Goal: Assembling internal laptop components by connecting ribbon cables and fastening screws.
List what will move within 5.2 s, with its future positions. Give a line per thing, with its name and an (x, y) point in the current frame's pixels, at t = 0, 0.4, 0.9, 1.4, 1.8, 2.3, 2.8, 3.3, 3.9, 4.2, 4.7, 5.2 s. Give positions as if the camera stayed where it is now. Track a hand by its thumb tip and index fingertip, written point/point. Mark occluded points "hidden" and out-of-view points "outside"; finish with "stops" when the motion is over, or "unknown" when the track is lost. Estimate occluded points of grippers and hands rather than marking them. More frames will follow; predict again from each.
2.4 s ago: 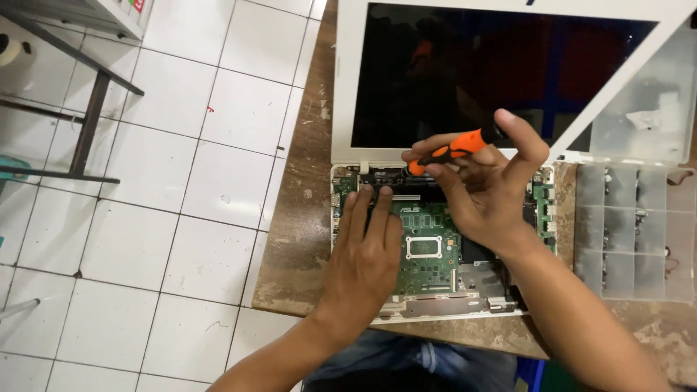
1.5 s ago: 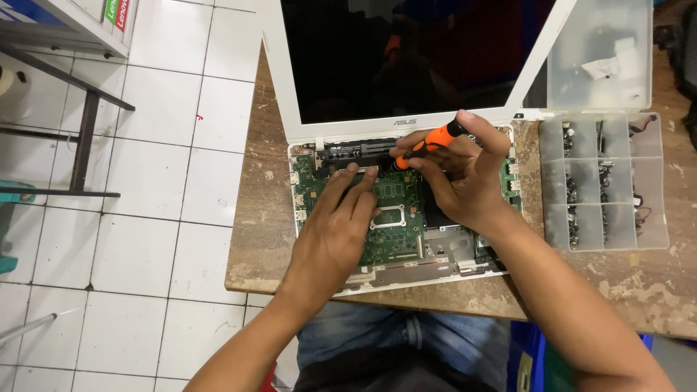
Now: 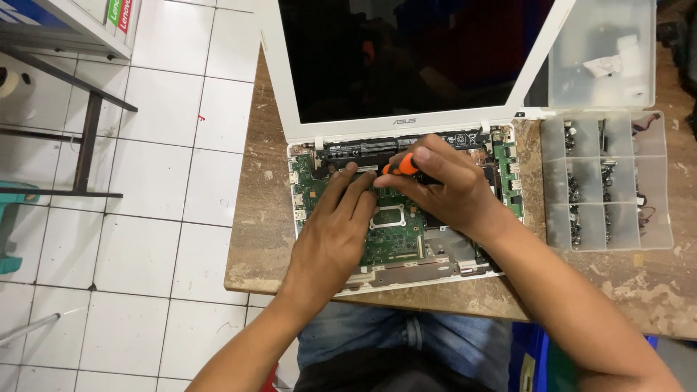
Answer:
orange and black screwdriver: (405, 164) (401, 161) (401, 164) (402, 165) (416, 154) (415, 147) (417, 144) (417, 144) (416, 148) (415, 147) (399, 163) (403, 154)
left hand: (368, 208)/(373, 196) (380, 207)/(371, 200) (383, 209)/(372, 203) (380, 209)/(370, 203) (385, 217)/(379, 217) (337, 215)/(329, 214) (337, 209)/(328, 210) (341, 218)/(335, 212) (327, 217)/(334, 213) (326, 218)/(336, 211) (355, 211)/(344, 206) (358, 211)/(344, 211)
right hand: (381, 185)/(415, 155) (391, 174)/(410, 142) (391, 175)/(408, 141) (387, 176)/(407, 146) (394, 167)/(432, 127) (406, 161)/(440, 111) (402, 161)/(440, 108) (405, 160)/(441, 109) (405, 162)/(441, 113) (403, 163)/(439, 115) (384, 177)/(402, 151) (387, 173)/(407, 133)

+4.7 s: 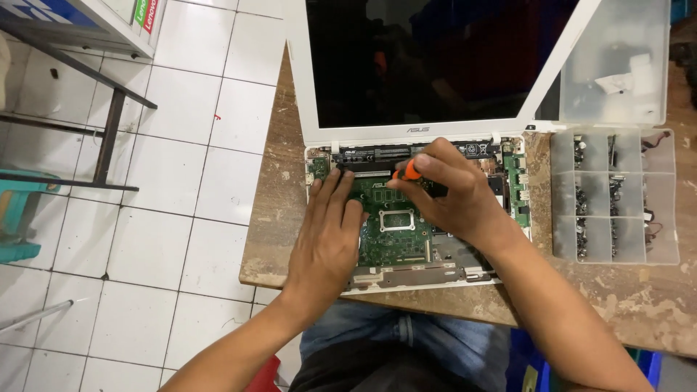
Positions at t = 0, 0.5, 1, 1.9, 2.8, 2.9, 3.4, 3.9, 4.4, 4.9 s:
orange and black screwdriver: (411, 170) (415, 162) (432, 150) (444, 147) (428, 237) stops
left hand: (367, 214)/(356, 209) (369, 214)/(355, 214) (377, 219)/(367, 216) (357, 219)/(331, 185) (354, 220)/(326, 187) stops
right hand: (395, 183)/(414, 159) (399, 179)/(421, 143) (417, 164)/(462, 119) (422, 155)/(459, 131) (343, 177)/(339, 175) (344, 178)/(340, 175) (339, 175)/(334, 173) stops

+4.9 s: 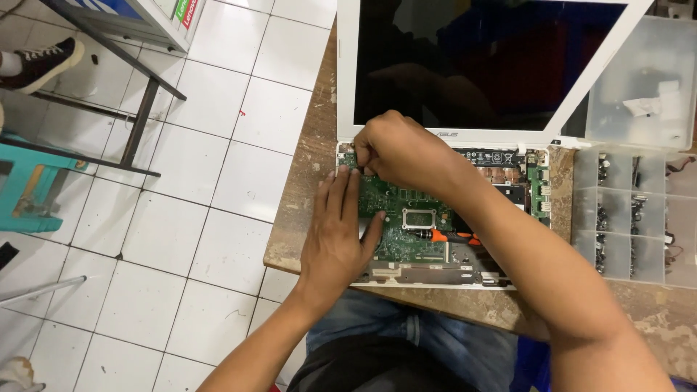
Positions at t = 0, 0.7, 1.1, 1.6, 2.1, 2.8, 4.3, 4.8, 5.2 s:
orange and black screwdriver: (450, 236) (450, 236) (450, 236) (450, 236) (450, 236) (450, 236) (450, 236) (446, 237) (442, 217)
left hand: (384, 214)/(358, 176) (380, 216)/(350, 171) (382, 216)/(349, 173) (382, 215)/(349, 174) (381, 215)/(352, 176) (382, 210)/(358, 173) (383, 205)/(360, 179) (382, 203)/(367, 174) (380, 203)/(358, 158)
right hand: (372, 169)/(365, 170) (370, 173)/(366, 170) (371, 164)/(368, 169) (370, 157)/(360, 160) (368, 173)/(366, 174) (370, 172)/(367, 173) (376, 171)/(371, 172) (450, 256)/(447, 235) (440, 227)/(437, 219)

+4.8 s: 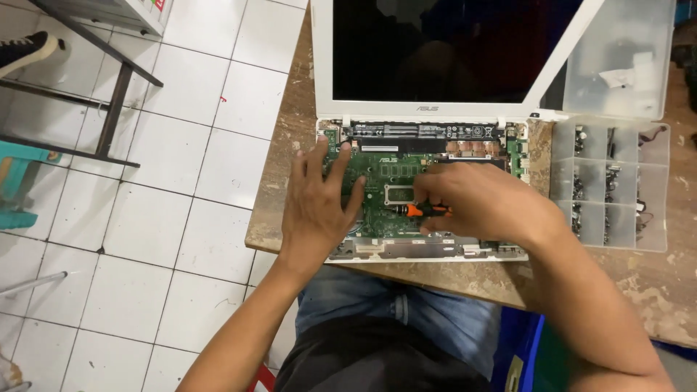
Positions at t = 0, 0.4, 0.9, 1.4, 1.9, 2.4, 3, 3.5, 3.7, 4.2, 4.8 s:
orange and black screwdriver: (427, 210) (422, 191) (409, 162) (404, 168) (403, 168) (410, 163) (576, 124) (641, 135) (641, 133) (647, 140) (636, 146)
left hand: (362, 178)/(347, 149) (361, 179)/(337, 133) (354, 171)/(351, 142) (355, 166)/(357, 161) (349, 166)/(352, 163) (351, 168)/(343, 143) (362, 175)/(347, 142) (467, 246)/(466, 191) (483, 262)/(479, 189) (492, 269)/(488, 198) (489, 266)/(485, 209)
right hand: (430, 228)/(427, 208) (420, 199)/(417, 192) (400, 170)/(392, 155) (395, 173)/(387, 164) (394, 171)/(386, 164) (400, 168)/(392, 159) (570, 128)/(579, 115) (624, 136)/(652, 118) (623, 135)/(681, 97) (634, 137)/outside (608, 147)/outside

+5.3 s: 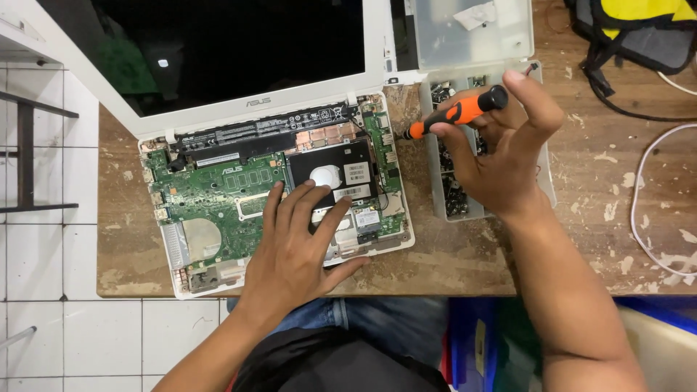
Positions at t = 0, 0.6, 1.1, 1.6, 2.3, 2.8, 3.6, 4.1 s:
orange and black screwdriver: (454, 114) (433, 147) (413, 169) (417, 172) (403, 181) (410, 192) (325, 204) (327, 190)
white ASUS laptop: (270, 167) (270, 167) (270, 167) (270, 167) (266, 146) (284, 126) stops
left hand: (369, 262)/(346, 200) (311, 266)/(306, 263) (324, 279)/(291, 239) (325, 257)/(291, 213) (250, 274)/(198, 249) (253, 252)/(218, 231) (242, 255)/(173, 205) (212, 264)/(161, 223)
right hand: (439, 123)/(503, 89) (422, 152)/(478, 127) (407, 174)/(452, 135) (407, 175)/(451, 146) (400, 178)/(440, 157) (409, 183)/(452, 178) (329, 198)/(356, 189) (326, 186)/(357, 165)

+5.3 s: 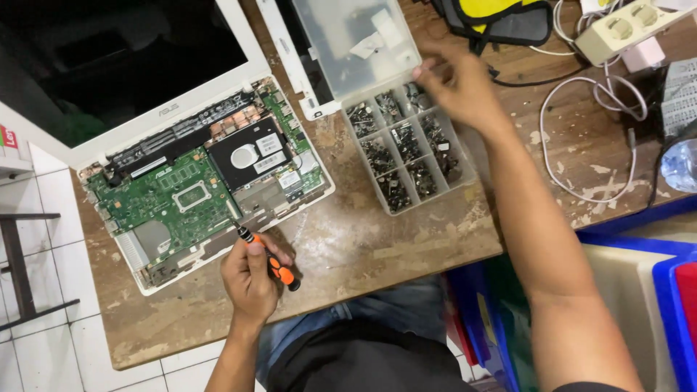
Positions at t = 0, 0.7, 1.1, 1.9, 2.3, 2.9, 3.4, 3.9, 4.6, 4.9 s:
orange and black screwdriver: (269, 259) (304, 236) (352, 206) (289, 240) (228, 263) (117, 280) (59, 315) (57, 303) (53, 295) (64, 287)
black laptop cooling fan: hidden (377, 23) (377, 23) (368, 15) (255, 102) (131, 244) (120, 247) (83, 254) (103, 250) (104, 249)
left hand: (253, 243)/(277, 253) (297, 222)/(316, 229) (368, 202)/(376, 205) (313, 231)/(308, 247) (252, 251)/(244, 266) (164, 260)/(141, 278) (92, 286)/(80, 309) (107, 275)/(81, 295) (102, 270)/(68, 276) (102, 267)/(81, 276)
right hand: (413, 77)/(418, 45) (437, 73)/(434, 62) (464, 58)/(461, 46) (364, 37)/(378, 0) (279, 144)/(245, 63) (173, 262)/(141, 211) (171, 259)/(110, 211) (123, 241)/(93, 210) (147, 230)/(126, 241) (145, 229)/(126, 234)

